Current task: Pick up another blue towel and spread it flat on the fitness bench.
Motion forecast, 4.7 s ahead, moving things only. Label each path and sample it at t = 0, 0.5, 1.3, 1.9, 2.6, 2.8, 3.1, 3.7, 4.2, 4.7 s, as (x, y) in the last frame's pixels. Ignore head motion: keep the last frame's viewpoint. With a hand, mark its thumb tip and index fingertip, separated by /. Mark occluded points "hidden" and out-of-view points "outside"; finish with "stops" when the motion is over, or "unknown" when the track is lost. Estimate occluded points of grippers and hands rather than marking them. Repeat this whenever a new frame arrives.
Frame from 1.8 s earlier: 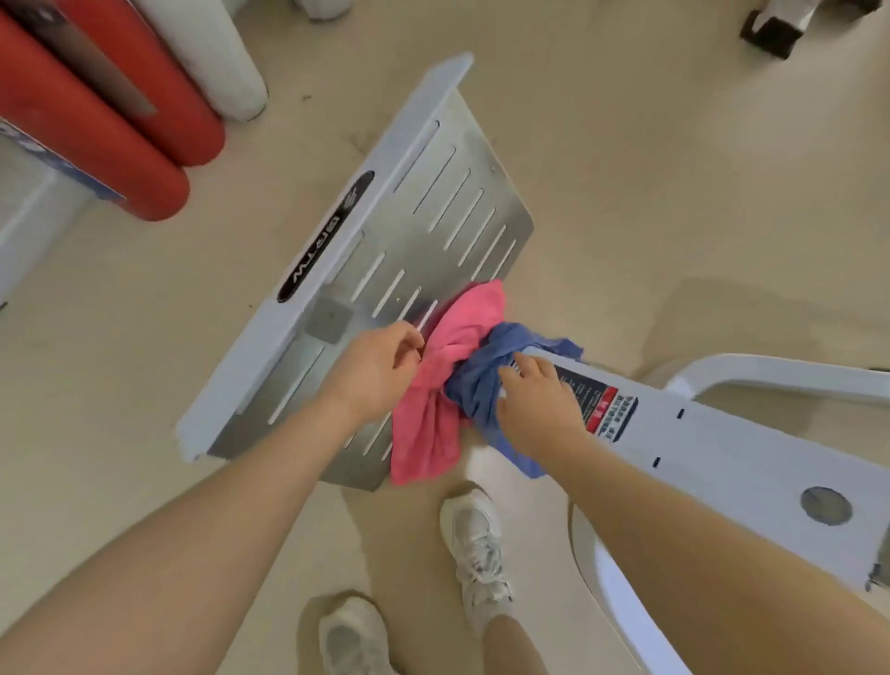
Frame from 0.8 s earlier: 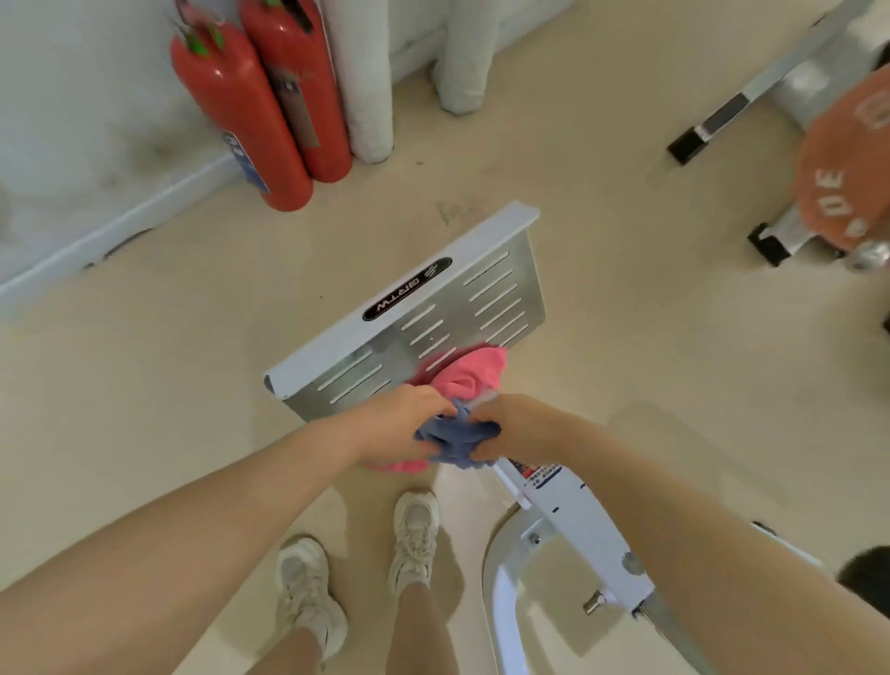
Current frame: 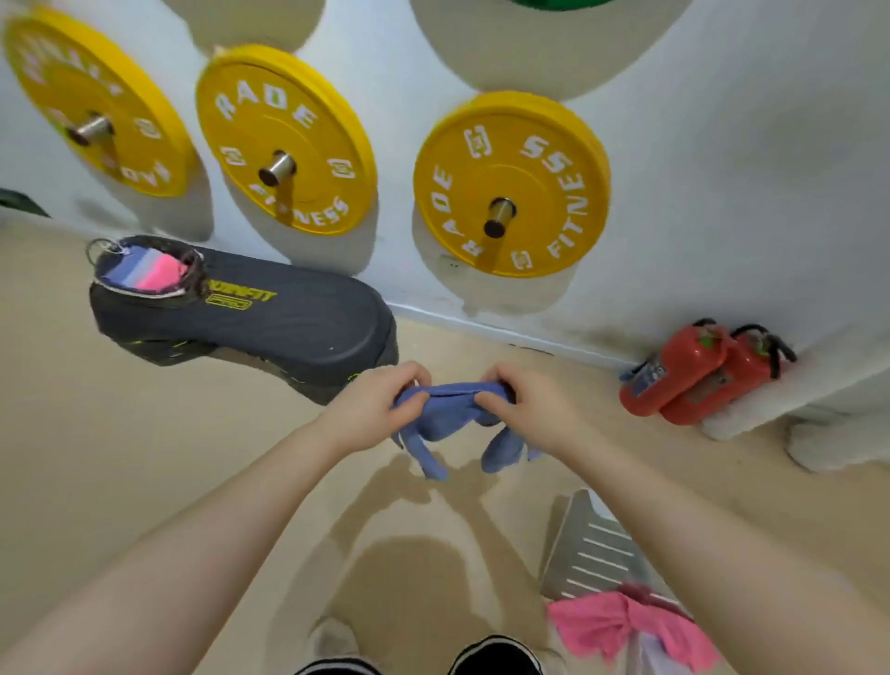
blue microfiber towel: (453, 415) (200, 352) (198, 242) (255, 220) (288, 300) (278, 315) (277, 322) (259, 322) (251, 320) (254, 316)
left hand: (426, 393)/(428, 399) (114, 305)/(137, 288) (138, 204)/(132, 210) (187, 177)/(199, 185) (236, 305)/(231, 306) (233, 316)/(233, 320) (211, 317)/(208, 313) (203, 317)/(196, 315) (169, 321)/(166, 318) (270, 307)/(278, 305)
right hand: (480, 391)/(482, 398) (249, 271)/(243, 269) (254, 217)/(257, 221) (297, 209)/(298, 209) (307, 327)/(300, 327) (280, 326)/(278, 329) (240, 293)/(241, 297) (229, 286)/(228, 284) (221, 292)/(216, 276) (312, 301)/(322, 293)

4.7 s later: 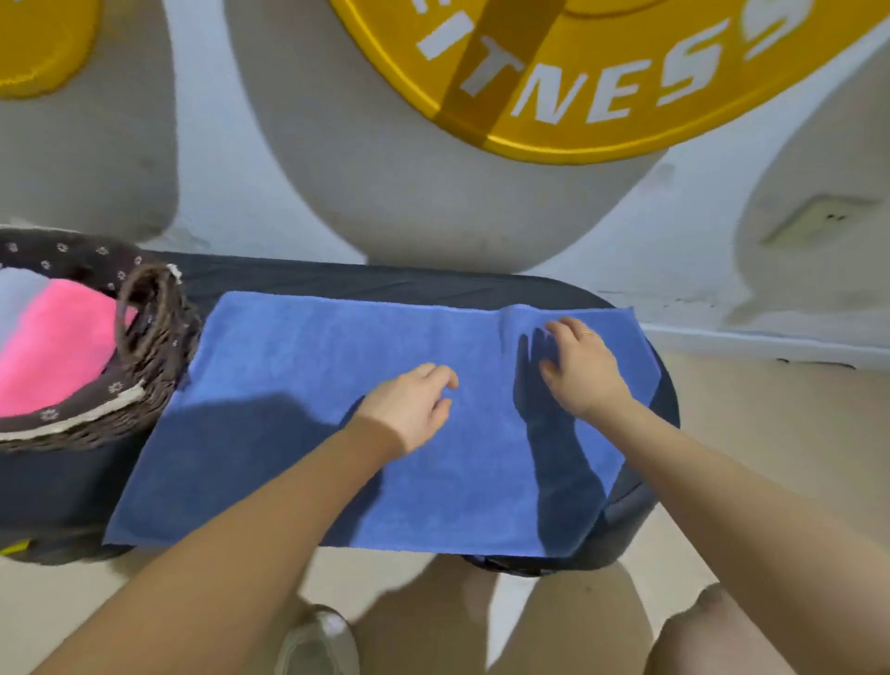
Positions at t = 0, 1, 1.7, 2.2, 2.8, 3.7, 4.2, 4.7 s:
blue microfiber towel: (396, 425) (429, 399) (442, 394) (490, 451) (479, 436) (439, 431) (424, 417) (394, 430)
left hand: (442, 393)/(451, 380) (596, 390)/(605, 357) (625, 373)/(642, 356) (625, 378)/(622, 390) (575, 351)/(578, 320) (395, 303)/(396, 299) (385, 298)/(382, 272) (197, 457)/(180, 452)
right hand: (547, 357)/(551, 329) (623, 372)/(639, 390) (670, 467)/(681, 468) (690, 505)/(703, 513) (689, 428)/(700, 409) (578, 337)/(575, 335) (547, 308)/(542, 290) (251, 314)/(231, 311)

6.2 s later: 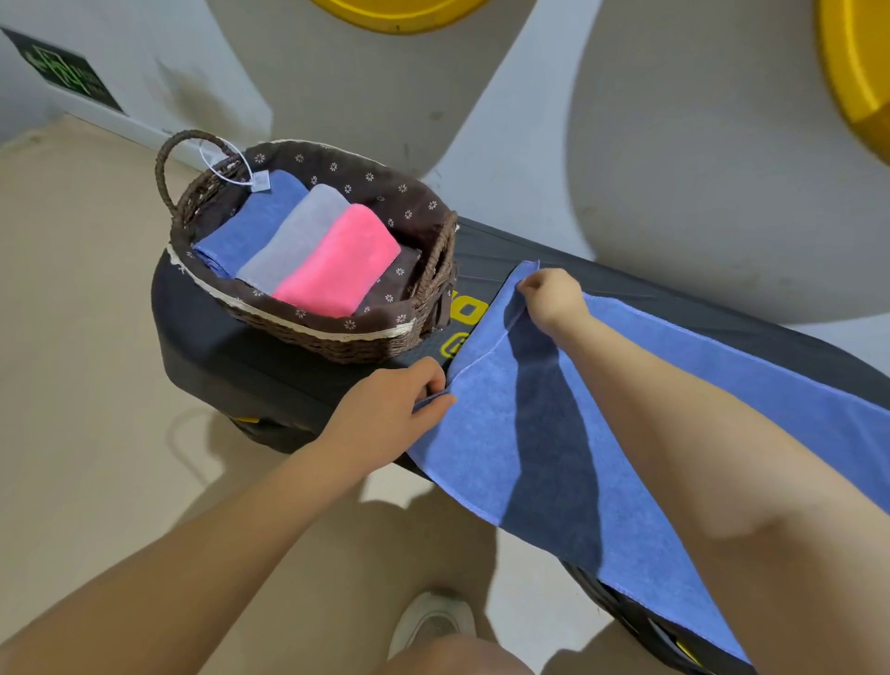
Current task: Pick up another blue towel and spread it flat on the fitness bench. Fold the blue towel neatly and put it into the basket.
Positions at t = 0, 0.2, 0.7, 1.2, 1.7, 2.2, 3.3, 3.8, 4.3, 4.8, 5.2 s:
blue microfiber towel: (633, 466) (637, 460) (589, 376) (695, 427) (702, 446) (699, 445) (712, 447) (711, 449) (709, 446) (703, 455) (703, 455)
left hand: (454, 391)/(436, 392) (456, 371)/(434, 376) (413, 258)/(396, 259) (666, 451)/(662, 460) (848, 564)/(829, 561) (880, 593)/(852, 587) (868, 628)/(831, 631) (868, 624)/(827, 627) outside/(868, 631) (654, 416)/(639, 352) (591, 442)/(544, 398)
right hand: (536, 295)/(528, 311) (531, 260)/(523, 264) (531, 149)/(521, 127) (749, 325)/(736, 292) (859, 410)/(844, 372) (864, 409)/(849, 379) (878, 423)/(844, 413) (854, 406)/(876, 413) (867, 401)/(873, 411) (763, 399)/(783, 361) (593, 376)/(574, 331)

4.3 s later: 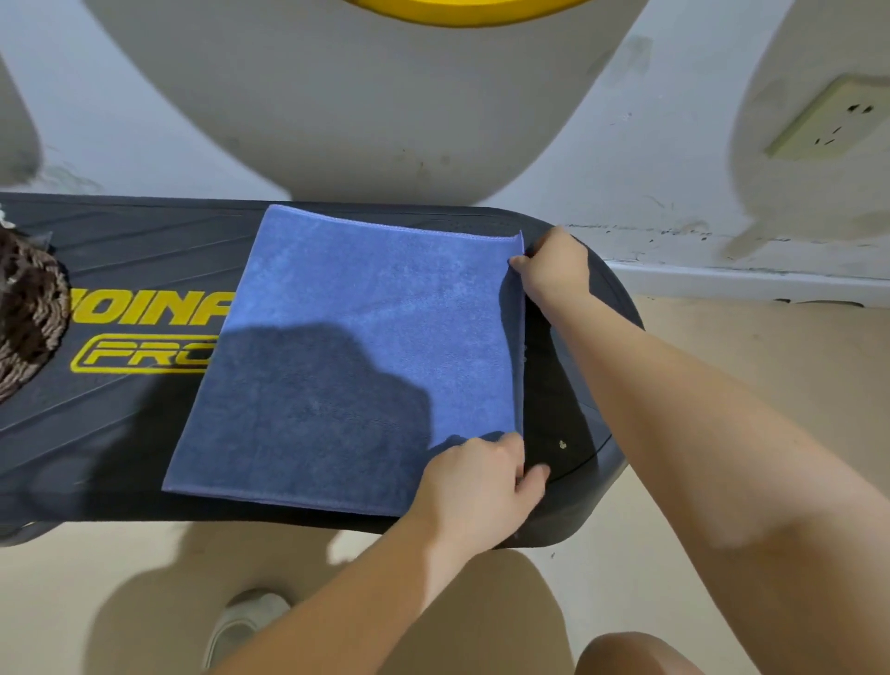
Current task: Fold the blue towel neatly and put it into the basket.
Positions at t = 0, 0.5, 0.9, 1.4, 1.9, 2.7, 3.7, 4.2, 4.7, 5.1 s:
blue microfiber towel: (369, 355) (372, 365) (372, 365) (372, 365) (372, 365) (369, 357) (365, 406) (386, 366) (382, 358) (375, 356)
left hand: (541, 453)/(513, 464) (332, 344)/(301, 283) (261, 399)/(228, 369) (264, 411)/(226, 356) (252, 446)/(249, 365) (186, 518)/(217, 457) (183, 409)/(183, 431) (252, 286)/(253, 296) (244, 273)/(235, 288) (319, 335)/(307, 309)
right hand: (520, 252)/(529, 259) (426, 286)/(447, 241) (238, 330)/(231, 286) (272, 223)/(286, 180) (389, 448)/(399, 394) (515, 497)/(498, 485) (535, 409)/(525, 433) (526, 297)/(529, 325) (516, 283)/(525, 297) (354, 326)/(370, 281)

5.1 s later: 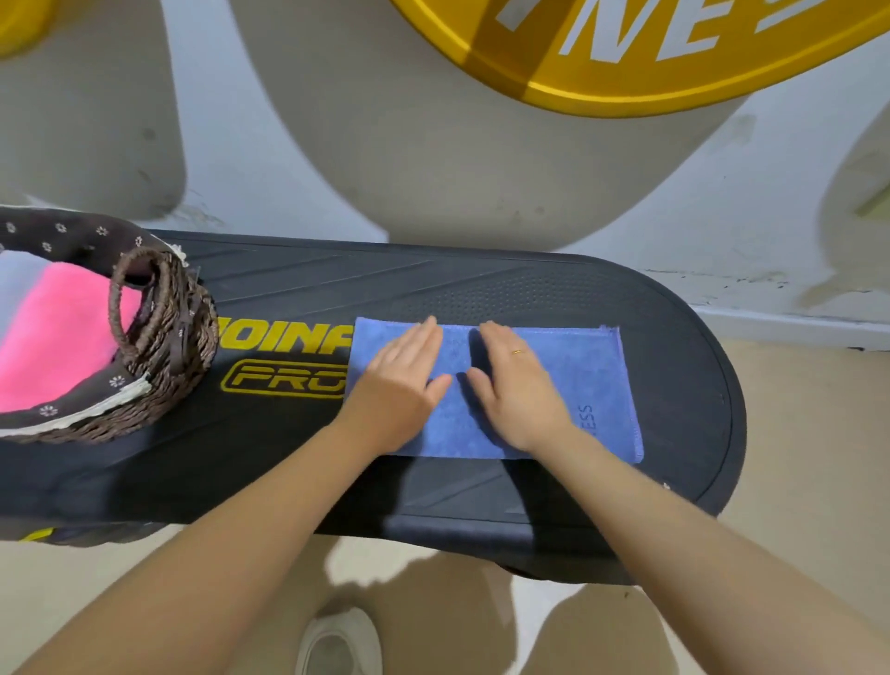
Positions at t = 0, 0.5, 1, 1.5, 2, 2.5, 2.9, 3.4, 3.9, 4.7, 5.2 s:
blue microfiber towel: (489, 390) (489, 390) (489, 390) (487, 393) (484, 393) (445, 367) (423, 384) (421, 385) (423, 386) (425, 381) (392, 380)
left hand: (440, 371)/(422, 345) (452, 408)/(412, 337) (529, 399)/(507, 337) (569, 422)/(549, 349) (549, 413)/(549, 355) (433, 352)/(448, 349) (386, 366)/(372, 325) (377, 383)/(384, 356) (401, 407)/(401, 370) (423, 409)/(413, 387) (374, 380)/(399, 387)
right hand: (474, 365)/(484, 323) (572, 384)/(590, 338) (615, 397)/(646, 355) (596, 406)/(608, 410) (598, 386)/(589, 374) (424, 408)/(417, 383) (427, 407)/(440, 342) (408, 432)/(449, 326) (439, 361)/(457, 313) (487, 393)/(503, 364) (397, 381)/(405, 363)

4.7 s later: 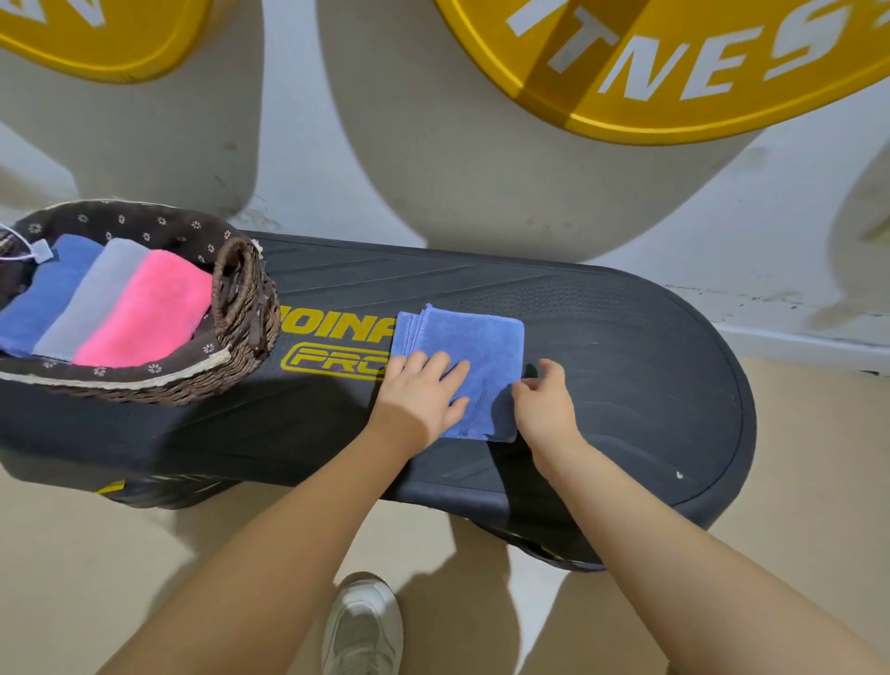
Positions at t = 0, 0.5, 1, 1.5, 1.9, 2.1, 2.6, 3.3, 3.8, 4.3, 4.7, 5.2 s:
blue microfiber towel: (462, 369) (434, 364) (418, 355) (413, 366) (413, 366) (413, 366) (403, 349) (147, 244) (176, 310) (175, 301) (166, 301) (165, 300)
left hand: (462, 390)/(451, 373) (418, 364)/(440, 371) (400, 366)/(414, 345) (418, 403)/(409, 324) (417, 401)/(404, 333) (421, 402)/(405, 325) (411, 413)/(388, 311) (147, 286)/(112, 231) (164, 334)/(127, 269) (147, 301)/(142, 300) (108, 296)/(71, 280) (74, 298)/(43, 267)
right hand: (519, 380)/(533, 357) (443, 361)/(448, 349) (422, 375)/(410, 376) (416, 346)/(430, 306) (416, 327)/(438, 290) (416, 386)/(436, 342) (393, 402)/(415, 382) (185, 224)/(157, 185) (206, 276)/(190, 261) (139, 290)/(218, 268) (122, 324)/(212, 256) (126, 321)/(211, 253)

